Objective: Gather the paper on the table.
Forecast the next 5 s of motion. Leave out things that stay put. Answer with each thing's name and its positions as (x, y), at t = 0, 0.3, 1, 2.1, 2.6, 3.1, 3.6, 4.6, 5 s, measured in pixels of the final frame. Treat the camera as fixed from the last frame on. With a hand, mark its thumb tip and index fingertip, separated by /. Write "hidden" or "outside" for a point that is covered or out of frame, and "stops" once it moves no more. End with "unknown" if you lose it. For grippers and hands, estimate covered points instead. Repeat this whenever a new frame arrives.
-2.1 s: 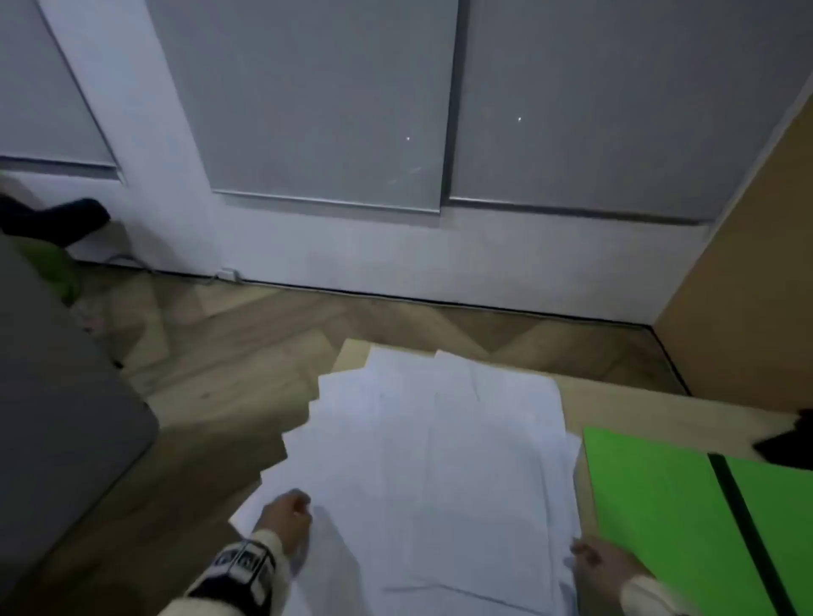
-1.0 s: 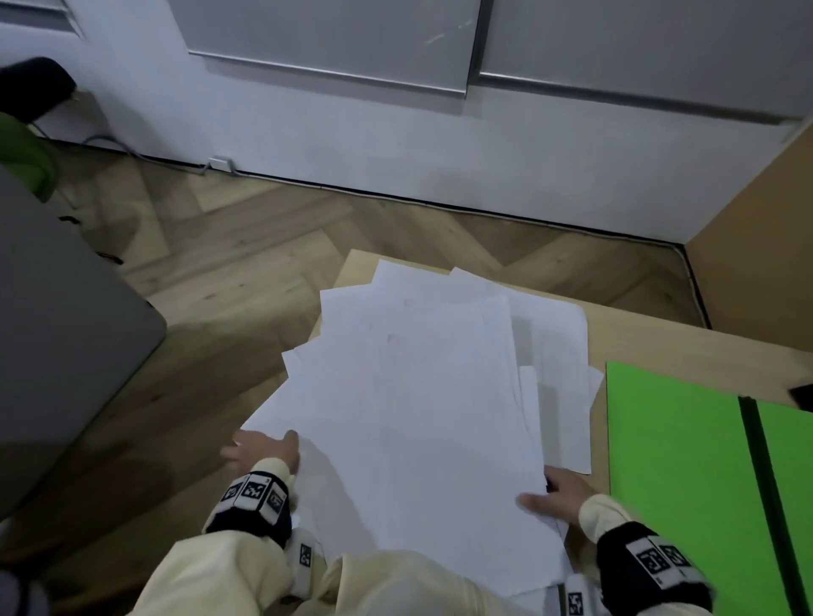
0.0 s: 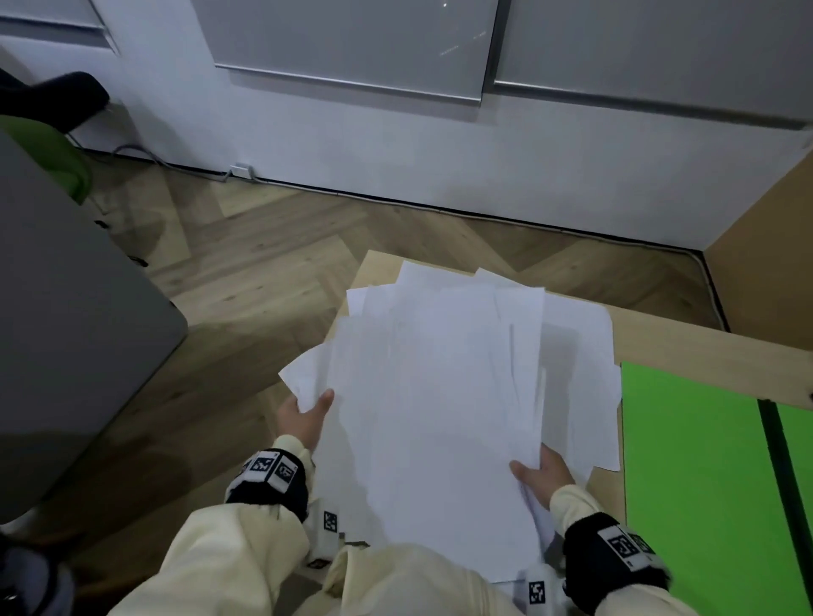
stack of white paper sheets: (438, 419) (440, 419) (437, 418) (439, 410) (436, 408) (435, 405) (423, 411) (435, 401) (451, 405)
left hand: (331, 392)/(323, 396) (340, 441)/(330, 433) (334, 396)/(335, 422) (356, 415)/(338, 411) (345, 418)/(328, 414) (343, 423)/(329, 417) (359, 412)/(335, 410) (349, 414)/(327, 419) (403, 404)/(397, 398)
right hand: (514, 465)/(517, 449) (528, 477)/(532, 461) (476, 462)/(497, 462) (521, 427)/(562, 423) (531, 425)/(537, 435) (535, 412)/(538, 405) (485, 411)/(483, 406) (552, 455)/(555, 454) (507, 436)/(531, 438)

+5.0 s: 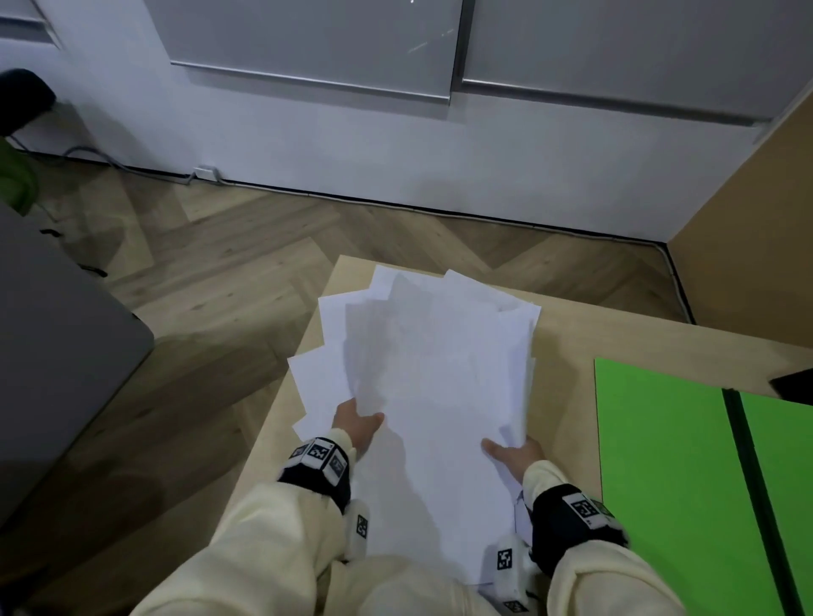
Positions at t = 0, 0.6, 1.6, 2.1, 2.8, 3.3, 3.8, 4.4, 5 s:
stack of white paper sheets: (429, 413) (454, 411) (434, 405) (458, 411) (442, 410) (435, 406) (435, 388) (448, 428) (447, 424)
left hand: (380, 415)/(374, 409) (351, 423)/(312, 407) (339, 403)/(332, 397) (382, 404)/(332, 393) (319, 380)/(317, 359) (315, 349)/(307, 348) (359, 362)/(350, 336) (394, 439)/(378, 403) (334, 416)/(327, 407)
right hand: (486, 442)/(510, 441) (539, 447)/(553, 450) (512, 428)/(514, 419) (548, 448)/(551, 440) (547, 456)/(556, 449) (536, 464)/(556, 468) (525, 461)/(550, 464) (494, 449)/(520, 453) (502, 462)/(528, 468)

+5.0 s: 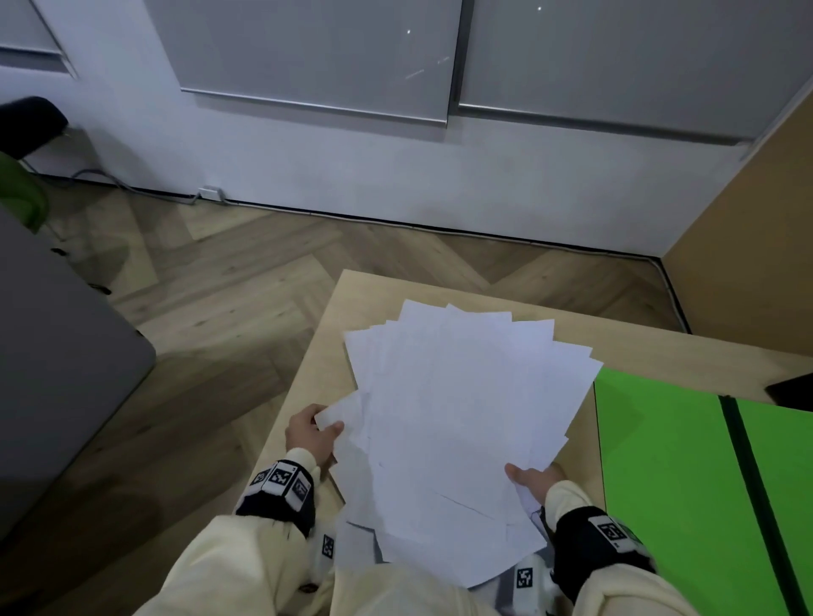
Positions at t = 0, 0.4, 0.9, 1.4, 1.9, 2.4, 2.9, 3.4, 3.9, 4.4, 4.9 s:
stack of white paper sheets: (451, 432) (459, 438) (455, 437) (463, 407) (444, 441) (448, 438) (460, 436) (452, 437) (451, 434) (444, 440) (444, 444)
left hand: (339, 424)/(332, 416) (309, 384)/(300, 387) (358, 418)/(356, 422) (384, 429)/(369, 433) (355, 456)/(347, 451) (346, 445)/(353, 441) (359, 403)/(379, 375) (331, 389)/(345, 381) (337, 413)/(344, 412) (321, 372)/(330, 369) (234, 240)/(245, 245)
right hand: (505, 469)/(531, 476) (531, 474)/(556, 487) (508, 468)/(537, 480) (511, 446)/(529, 455) (507, 473)/(527, 480) (502, 470)/(526, 476) (513, 453)/(547, 459) (518, 466)/(543, 460) (509, 460)/(528, 458) (506, 455)/(524, 457) (512, 462)/(528, 463)

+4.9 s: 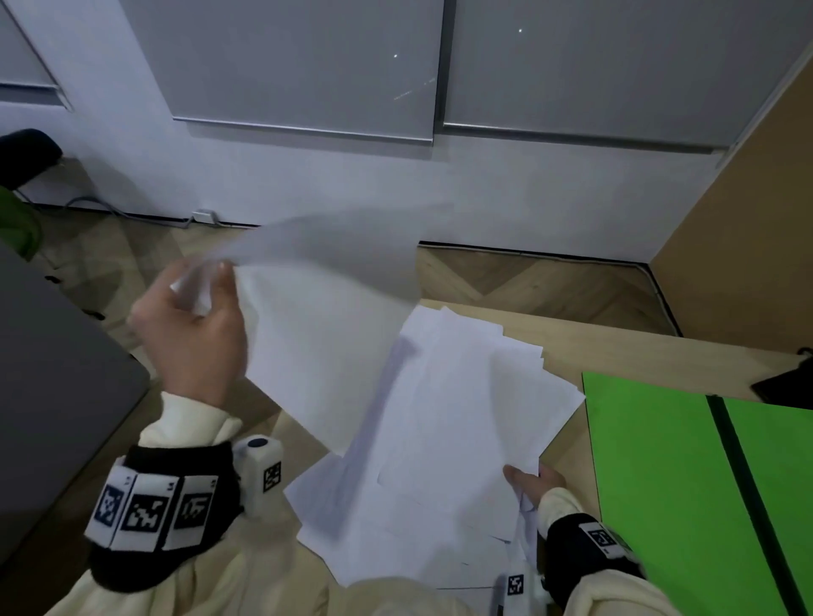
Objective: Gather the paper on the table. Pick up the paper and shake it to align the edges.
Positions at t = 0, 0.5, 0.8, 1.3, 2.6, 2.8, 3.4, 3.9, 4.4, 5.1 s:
stack of white paper sheets: (438, 455) (438, 442) (433, 442) (446, 423) (475, 220) (461, 295) (463, 313) (463, 318) (480, 263) (410, 302)
left hand: (222, 260)/(233, 265) (332, 435)/(331, 434) (359, 449)/(334, 416) (378, 433)/(345, 420) (399, 312)/(389, 288) (401, 348)/(382, 307) (416, 340)/(409, 308) (415, 300)/(392, 284) (414, 305)/(400, 295) (371, 345)/(359, 325)
right hand: (505, 469)/(522, 470) (519, 469)/(534, 462) (514, 477)/(518, 471) (482, 466)/(502, 461) (524, 318)/(537, 318) (511, 354)/(520, 349) (504, 350)/(519, 327) (502, 347)/(522, 325) (540, 296)/(554, 277) (521, 370)/(527, 352)

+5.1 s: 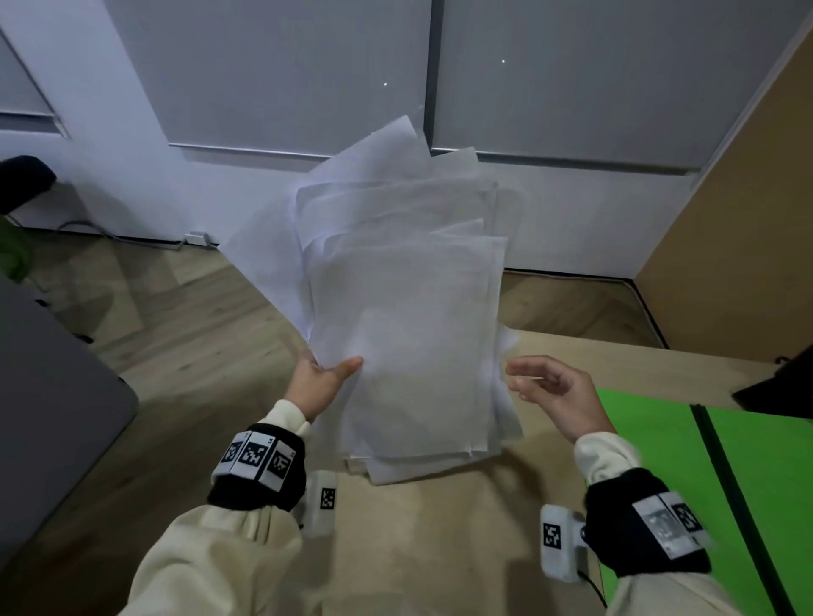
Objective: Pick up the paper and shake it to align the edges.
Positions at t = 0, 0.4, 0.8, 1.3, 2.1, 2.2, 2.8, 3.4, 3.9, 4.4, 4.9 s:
stack of white paper sheets: (400, 318) (410, 323) (415, 334) (448, 283) (454, 365) (455, 368) (455, 353) (456, 365) (463, 356) (443, 374) (441, 375)
left hand: (363, 361)/(351, 341) (363, 364)/(347, 343) (357, 359)/(339, 343) (397, 338)/(383, 321) (410, 372)/(412, 340) (418, 380)/(426, 339) (373, 264)/(391, 265) (404, 278)/(406, 315) (408, 309)/(394, 292) (400, 344)/(391, 332) (402, 331)/(397, 326)
right hand: (507, 382)/(513, 364) (516, 367)/(519, 366) (515, 341)/(537, 298) (501, 345)/(509, 338) (502, 394)/(511, 375) (503, 386)/(510, 372) (495, 377)/(506, 353) (493, 369)/(502, 347) (514, 355)/(527, 345) (501, 316)/(501, 329) (478, 374)/(493, 354)

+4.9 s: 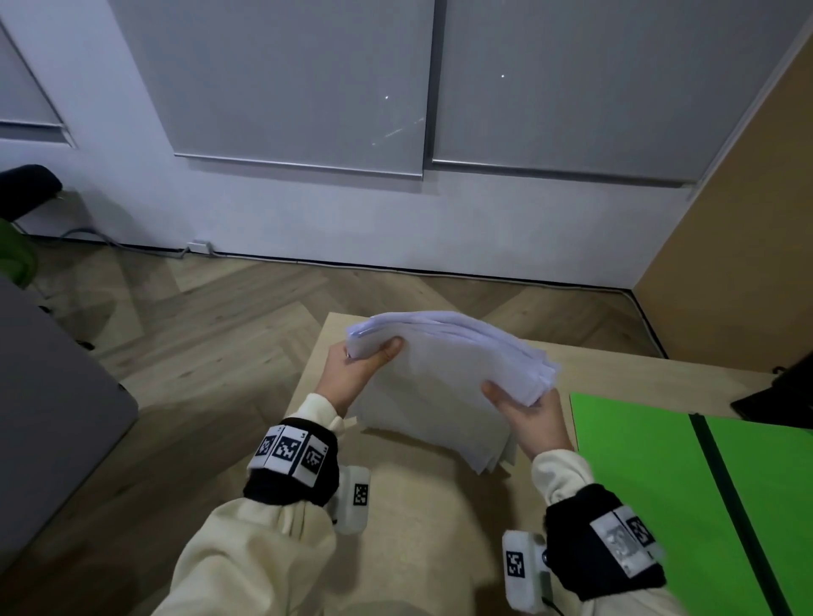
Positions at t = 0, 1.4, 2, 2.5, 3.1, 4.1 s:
stack of white paper sheets: (442, 381) (450, 387) (443, 400) (431, 383) (435, 395) (432, 409)
left hand: (404, 338)/(399, 333) (388, 297)/(388, 330) (418, 346)/(406, 350) (333, 348)/(335, 345) (364, 397)/(360, 386) (365, 399)/(360, 378)
right hand: (478, 381)/(493, 361) (508, 360)/(515, 350) (481, 359)/(492, 361) (515, 414)/(520, 406) (508, 418)/(515, 413) (521, 398)/(523, 369)

